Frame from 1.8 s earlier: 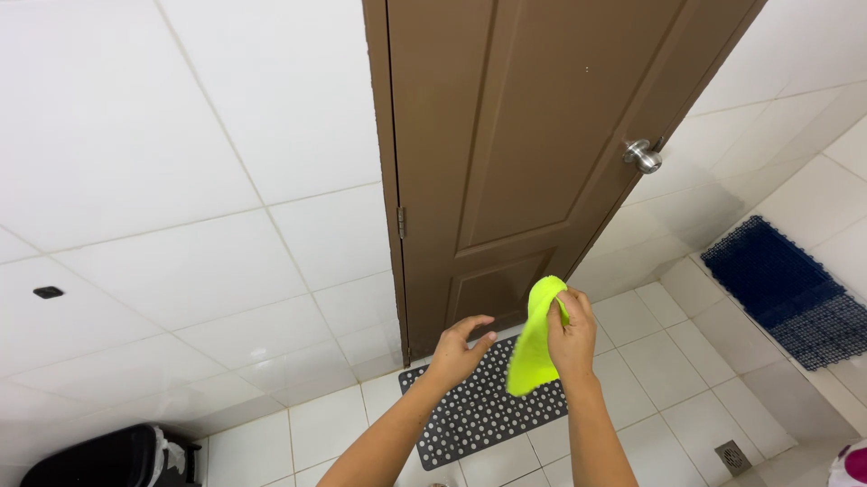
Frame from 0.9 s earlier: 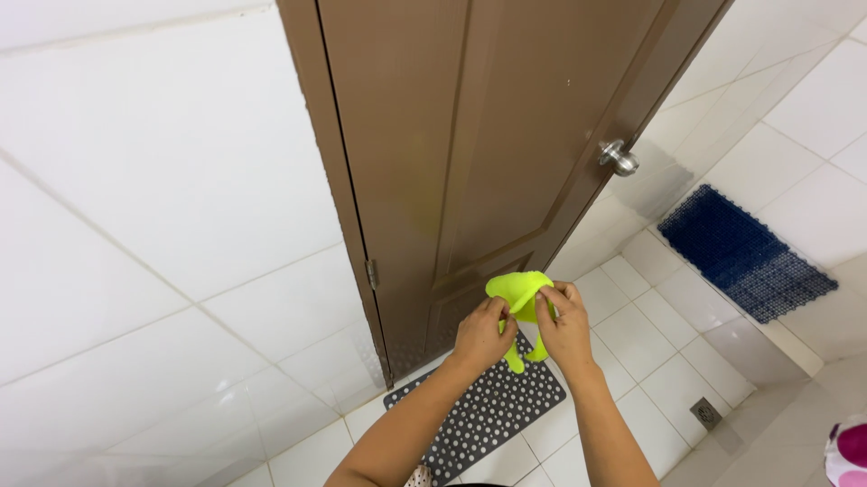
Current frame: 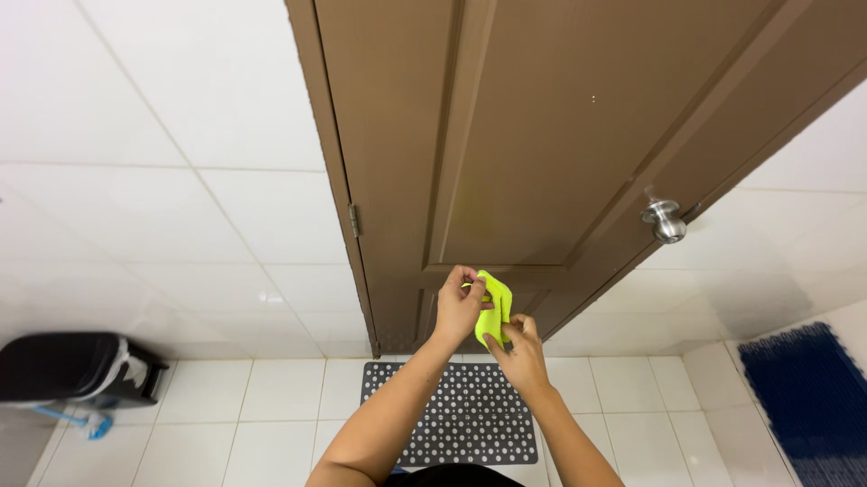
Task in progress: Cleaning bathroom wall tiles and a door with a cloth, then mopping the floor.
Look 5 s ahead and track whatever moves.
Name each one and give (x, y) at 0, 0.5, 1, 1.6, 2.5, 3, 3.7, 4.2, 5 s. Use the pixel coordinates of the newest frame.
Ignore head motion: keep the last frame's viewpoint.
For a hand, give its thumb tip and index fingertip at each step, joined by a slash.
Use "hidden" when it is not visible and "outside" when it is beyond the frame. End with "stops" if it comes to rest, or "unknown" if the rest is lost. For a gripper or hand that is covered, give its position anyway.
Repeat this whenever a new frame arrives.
neon yellow cloth: (493, 308) (492, 282) (482, 99) outside outside outside outside outside outside
left hand: (482, 277)/(481, 281) (434, 236)/(433, 239) (432, 72)/(428, 59) outside outside outside outside outside outside
right hand: (486, 336)/(497, 328) (533, 256)/(545, 231) (527, 94)/(544, 55) outside outside outside outside outside outside

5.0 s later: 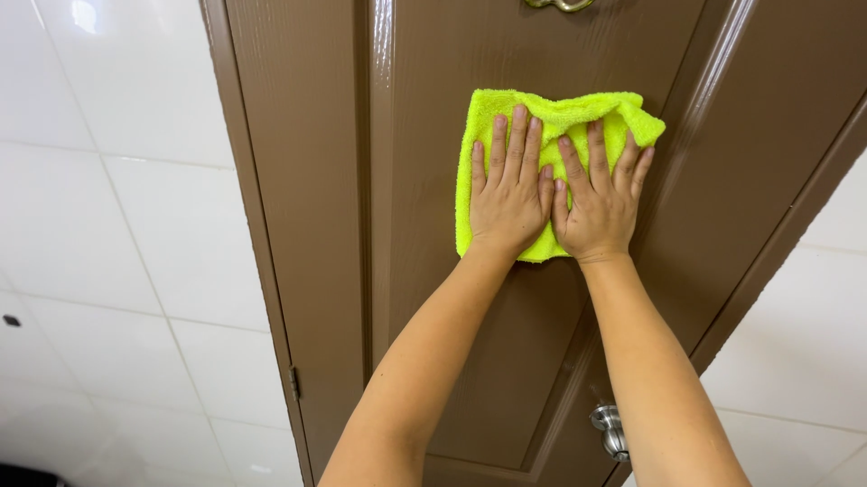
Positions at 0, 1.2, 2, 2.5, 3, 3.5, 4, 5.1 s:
neon yellow cloth: (553, 173) (505, 327) (372, 270) (362, 343) (448, 373) (550, 323) (685, 241) (593, 365)
left hand: (548, 170)/(531, 119) (493, 335)/(492, 302) (343, 271)/(323, 230) (337, 356)/(316, 314) (425, 410)/(415, 365) (555, 357)/(547, 311) (670, 263)/(688, 213) (577, 379)/(580, 353)
right hand: (558, 182)/(558, 141) (505, 352)/(517, 317) (359, 288)/(372, 250) (365, 355)/(368, 320) (459, 384)/(467, 347) (559, 345)/(568, 302) (702, 230)/(733, 192) (588, 385)/(597, 351)

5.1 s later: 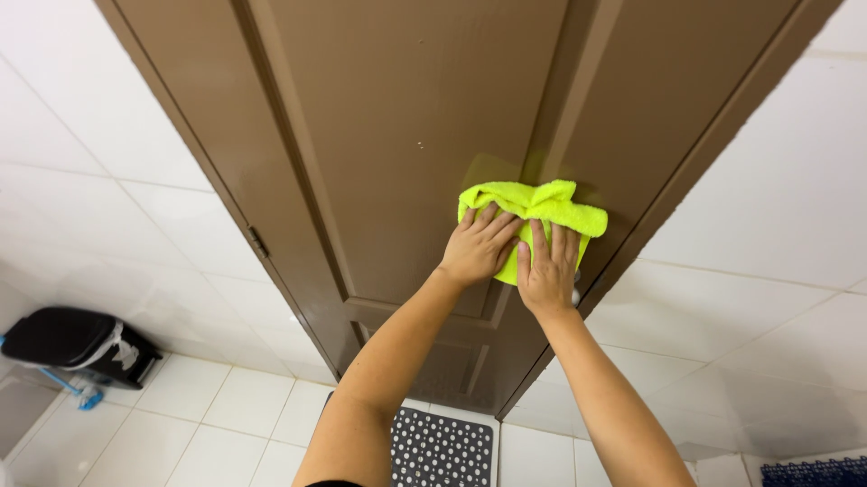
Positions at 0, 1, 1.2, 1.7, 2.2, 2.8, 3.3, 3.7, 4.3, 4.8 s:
neon yellow cloth: (530, 227) (341, 272) (313, 266) (262, 254) (266, 265) (283, 291) (339, 312) (419, 323) (488, 311) (536, 305)
left hand: (515, 241)/(520, 216) (333, 283)/(320, 250) (313, 283)/(297, 245) (243, 250)/(222, 220) (274, 277)/(256, 248) (297, 305)/(284, 276) (356, 320)/(334, 295) (429, 334)/(411, 309) (500, 326)/(491, 299) (546, 320)/(545, 293)
right hand: (520, 245)/(533, 214) (355, 289)/(352, 254) (313, 277)/(310, 240) (279, 252)/(275, 219) (280, 259)/(263, 231) (294, 297)/(283, 271) (359, 324)/(359, 293) (435, 341)/(438, 306) (504, 329)/(508, 294) (543, 327)/(559, 296)

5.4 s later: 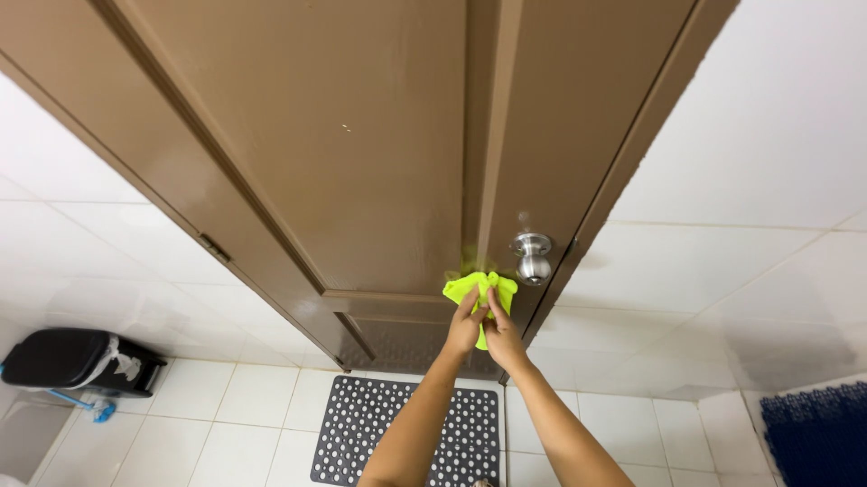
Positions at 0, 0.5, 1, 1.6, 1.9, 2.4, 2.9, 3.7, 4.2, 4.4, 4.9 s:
neon yellow cloth: (481, 299) (452, 222) (530, 134) (606, 106) (664, 14) (643, 110) (583, 199) (566, 200) outside outside outside
left hand: (485, 304)/(479, 285) (456, 242)/(453, 207) (524, 153)/(534, 111) (608, 121)/(614, 73) (667, 20)/outside (655, 131)/(655, 77) (587, 219)/(590, 186) (573, 223)/(552, 182) (723, 31)/outside outside (865, 4)/outside
right hand: (485, 320)/(489, 286) (454, 246)/(463, 203) (518, 152)/(527, 98) (597, 109)/(617, 60) (649, 7)/outside (632, 104)/(671, 61) (575, 204)/(600, 173) (568, 198)/(574, 165) outside outside outside

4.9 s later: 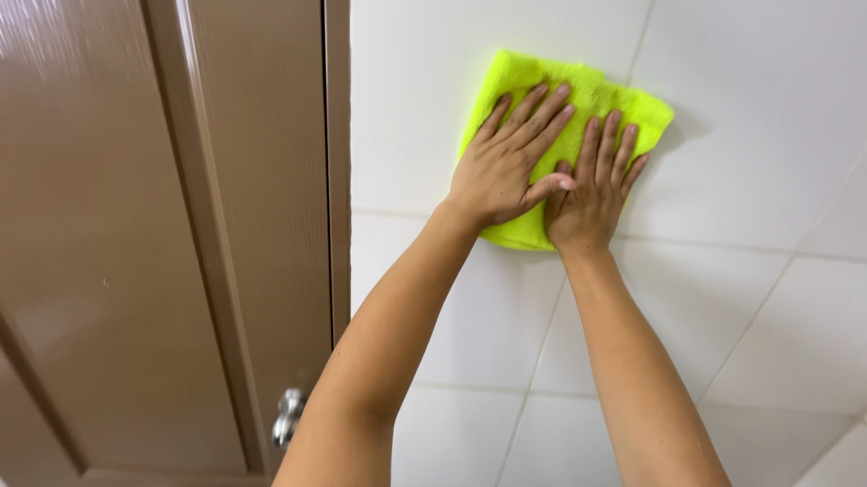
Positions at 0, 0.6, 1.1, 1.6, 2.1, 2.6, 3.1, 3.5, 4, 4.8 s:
neon yellow cloth: (561, 149) (556, 259) (552, 342) (568, 306) (533, 191) (530, 179) (544, 247) (513, 310) (471, 314) (428, 242)
left hand: (578, 180)/(567, 99) (569, 308)/(563, 235) (567, 384)/(568, 329) (583, 344)/(579, 287) (546, 205)/(539, 155) (556, 189)/(545, 139) (562, 280)/(561, 232) (525, 342)/(530, 300) (475, 338)/(473, 295) (445, 270)/(423, 213)
right hand: (559, 164)/(592, 122) (561, 262)/(587, 230) (558, 354)/(582, 325) (561, 304)/(598, 280) (535, 181)/(556, 146) (529, 185)/(556, 158) (547, 251)/(579, 228) (525, 317)/(548, 291) (474, 311)/(502, 285) (432, 234)/(453, 198)

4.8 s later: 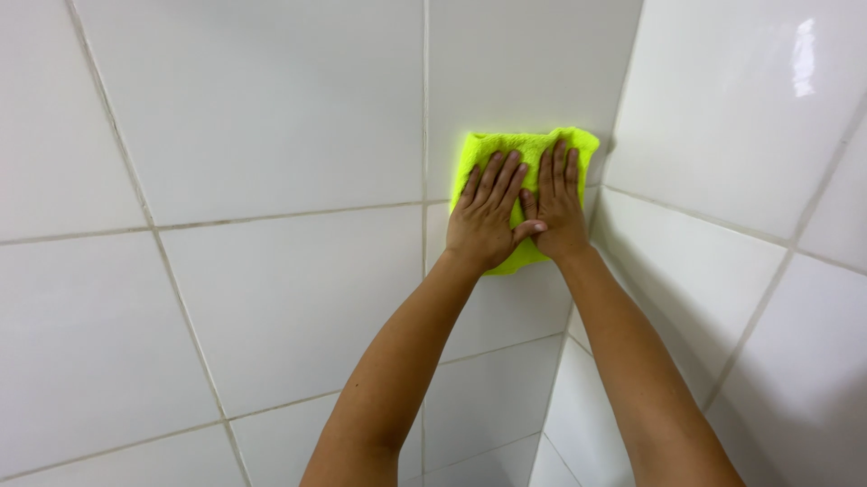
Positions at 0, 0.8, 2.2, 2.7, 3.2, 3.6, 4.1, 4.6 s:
neon yellow cloth: (522, 198) (638, 150) (511, 335) (405, 368) (417, 421) (489, 411) (549, 374) (576, 395)
left hand: (546, 225)/(520, 163) (699, 162)/(674, 110) (519, 351)/(491, 317) (405, 379)/(382, 345) (424, 433)/(404, 405) (521, 438)/(485, 398) (606, 399)/(560, 352) (618, 427)/(611, 403)
right hand: (522, 191)/(548, 149) (598, 194)/(641, 151) (517, 353)/(520, 313) (414, 389)/(405, 350) (452, 448)/(431, 413) (517, 445)/(516, 405) (561, 405)/(584, 363) (580, 433)/(597, 389)

